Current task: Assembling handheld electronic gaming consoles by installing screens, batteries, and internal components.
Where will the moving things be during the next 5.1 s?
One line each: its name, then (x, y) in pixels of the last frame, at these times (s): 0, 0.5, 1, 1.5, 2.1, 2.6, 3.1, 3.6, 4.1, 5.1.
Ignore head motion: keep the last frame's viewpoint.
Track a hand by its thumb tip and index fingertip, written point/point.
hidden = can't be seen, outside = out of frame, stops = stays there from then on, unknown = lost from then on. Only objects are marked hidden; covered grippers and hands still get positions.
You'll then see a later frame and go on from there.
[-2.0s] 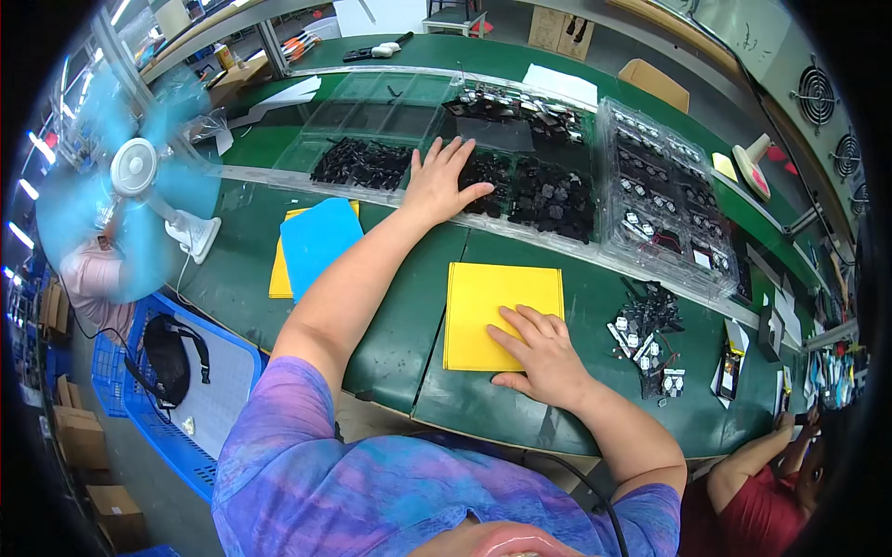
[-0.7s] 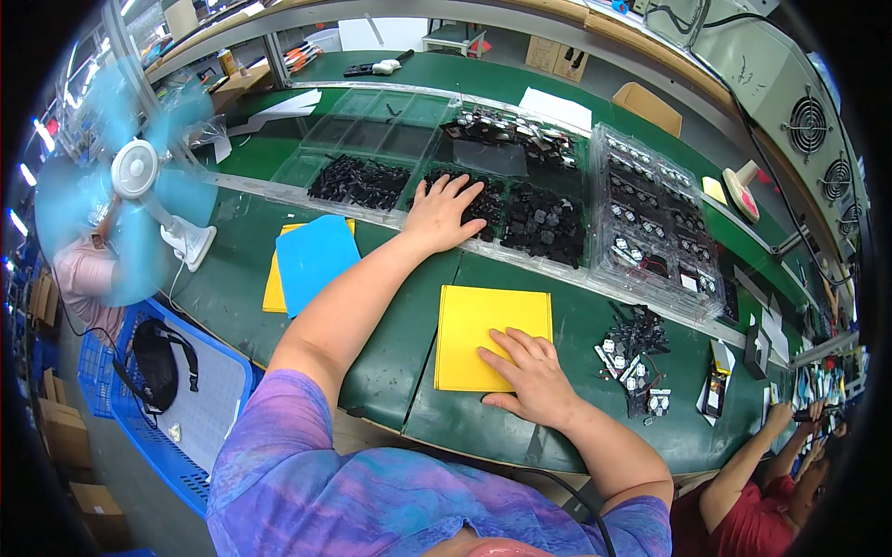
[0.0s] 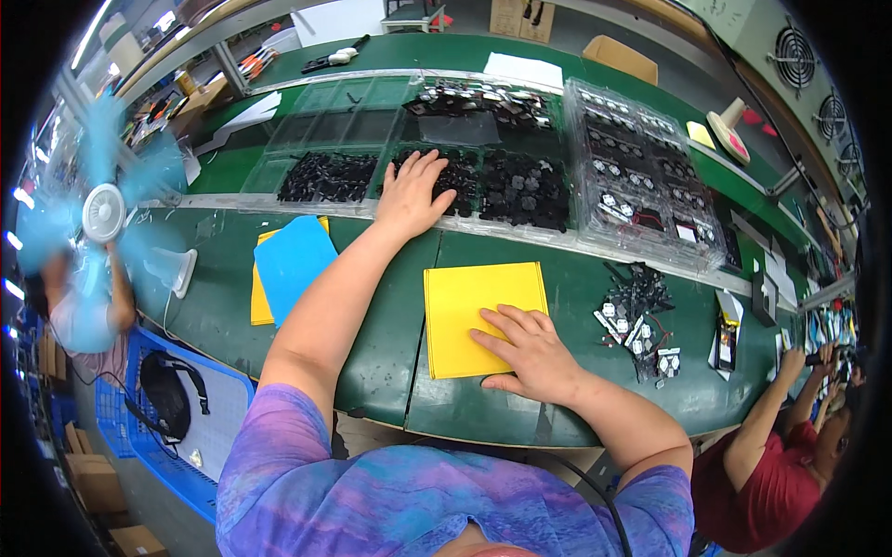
left hand: (448, 194)/(441, 161) (440, 182)/(440, 170) (449, 188)/(438, 157) (454, 183)/(455, 171) (449, 177)/(453, 170) (435, 175)/(438, 167) (433, 172)/(427, 166) stops

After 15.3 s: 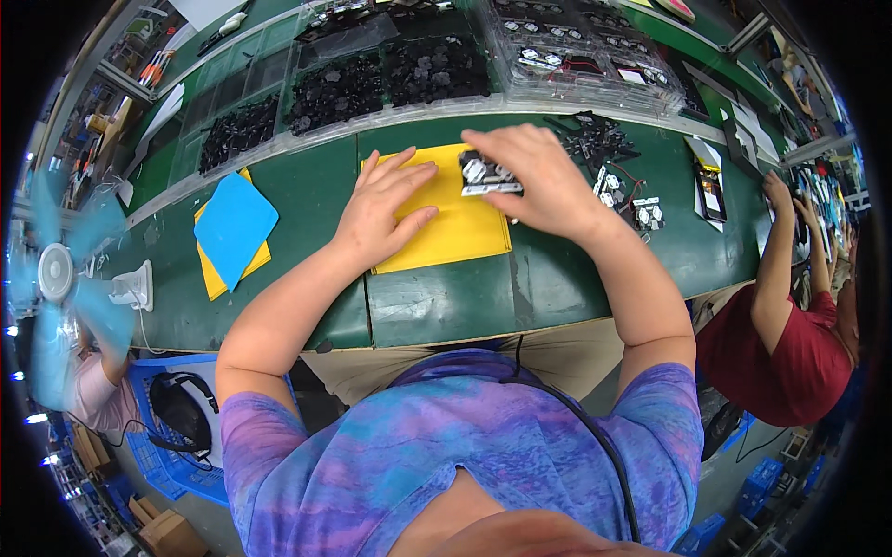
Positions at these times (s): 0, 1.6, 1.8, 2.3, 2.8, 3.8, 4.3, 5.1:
circuit board with white button pads: (489, 174) (528, 174) stops
circuit board with white button pads: hidden hidden hidden outside outside (571, 7) (607, 172) (639, 170)
left hand: (431, 212)/(434, 171) (426, 215)/(433, 196) (426, 216)/(432, 198) (427, 230)/(434, 208) (428, 231)/(434, 212) (422, 224)/(430, 205) (417, 212)/(424, 196) (422, 214)/(427, 198)
right hand: (494, 194)/(470, 145) (601, 31)/(600, 27) outside outside outside outside/(586, 5) (620, 154)/(627, 161) (656, 106)/(663, 106)

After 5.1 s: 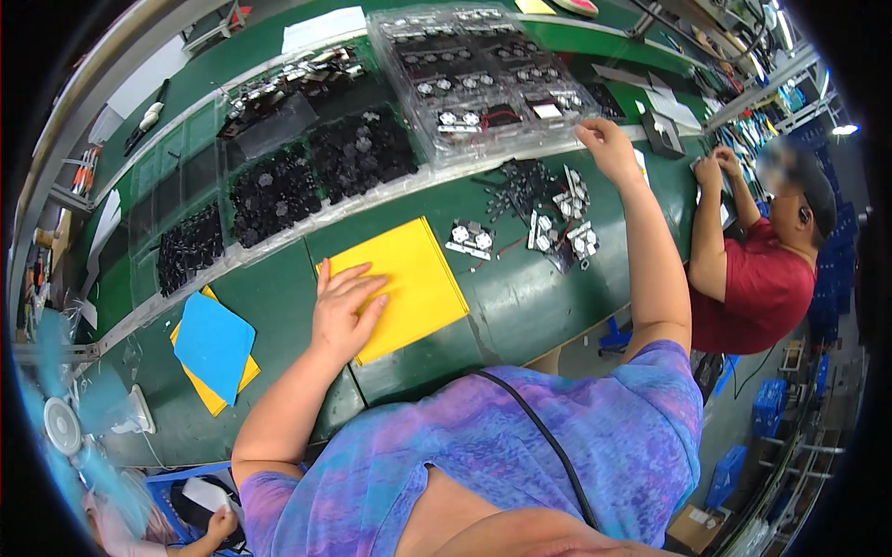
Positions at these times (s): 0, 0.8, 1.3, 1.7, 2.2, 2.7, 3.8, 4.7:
circuit board with white button pads: hidden (470, 20) (471, 18) (482, 4) (484, 6) (491, 14) hidden hidden
left hand: (383, 298)/(384, 282) (389, 316)/(388, 296) unknown
right hand: (576, 129)/(582, 125) (478, 11)/(497, 15) (472, 18)/(499, 12) outside outside/(490, 4) (501, 1)/(505, 5) (474, 266)/(466, 242) (401, 281)/(386, 253)

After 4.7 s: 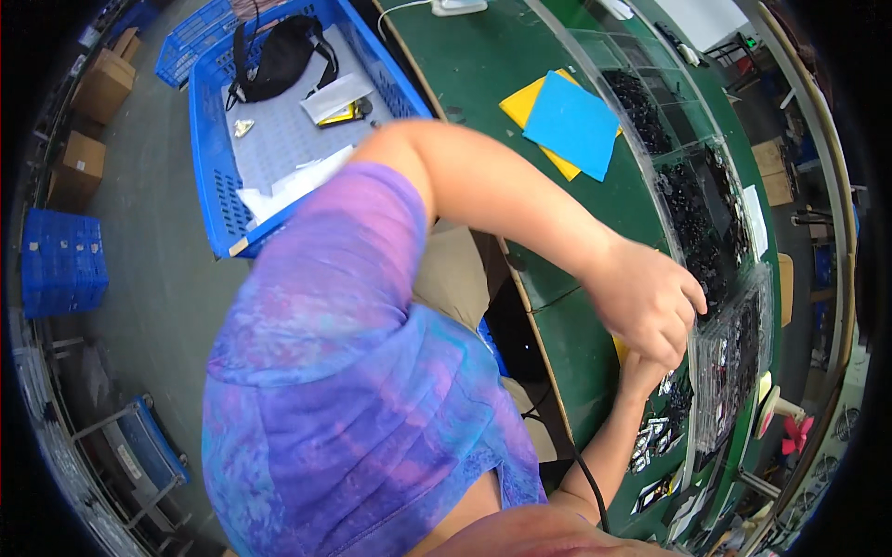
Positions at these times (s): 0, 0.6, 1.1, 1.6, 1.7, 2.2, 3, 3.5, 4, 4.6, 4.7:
black handheld game console: (344, 111) (349, 113) (325, 99) (547, 119) (629, 193) (700, 265) (675, 323) (657, 322) (647, 329) stops
white protective sleeve: (332, 97) (338, 92) (331, 109) (584, 147) (653, 227) (676, 317) (669, 367) stops
left hand: (657, 358)/(667, 356) (337, 128)/(351, 89) (322, 102)/(326, 88) (505, 104)/(545, 96) (582, 165)/(619, 160) (676, 229)/(703, 215) (628, 331)/(687, 289) (631, 322)/(648, 302) (653, 285)/(666, 266) (624, 317)/(654, 299) (622, 319)/(646, 303)
right hand: (640, 325)/(661, 311) (646, 331)/(656, 321) (640, 331)/(644, 323) (627, 336)/(639, 329) (622, 329)/(657, 310) (664, 316)/(701, 310) (658, 317)/(677, 305) (682, 348)/(686, 346) (673, 376)/(678, 377) (699, 370)/(701, 369) (707, 368)/(710, 364)

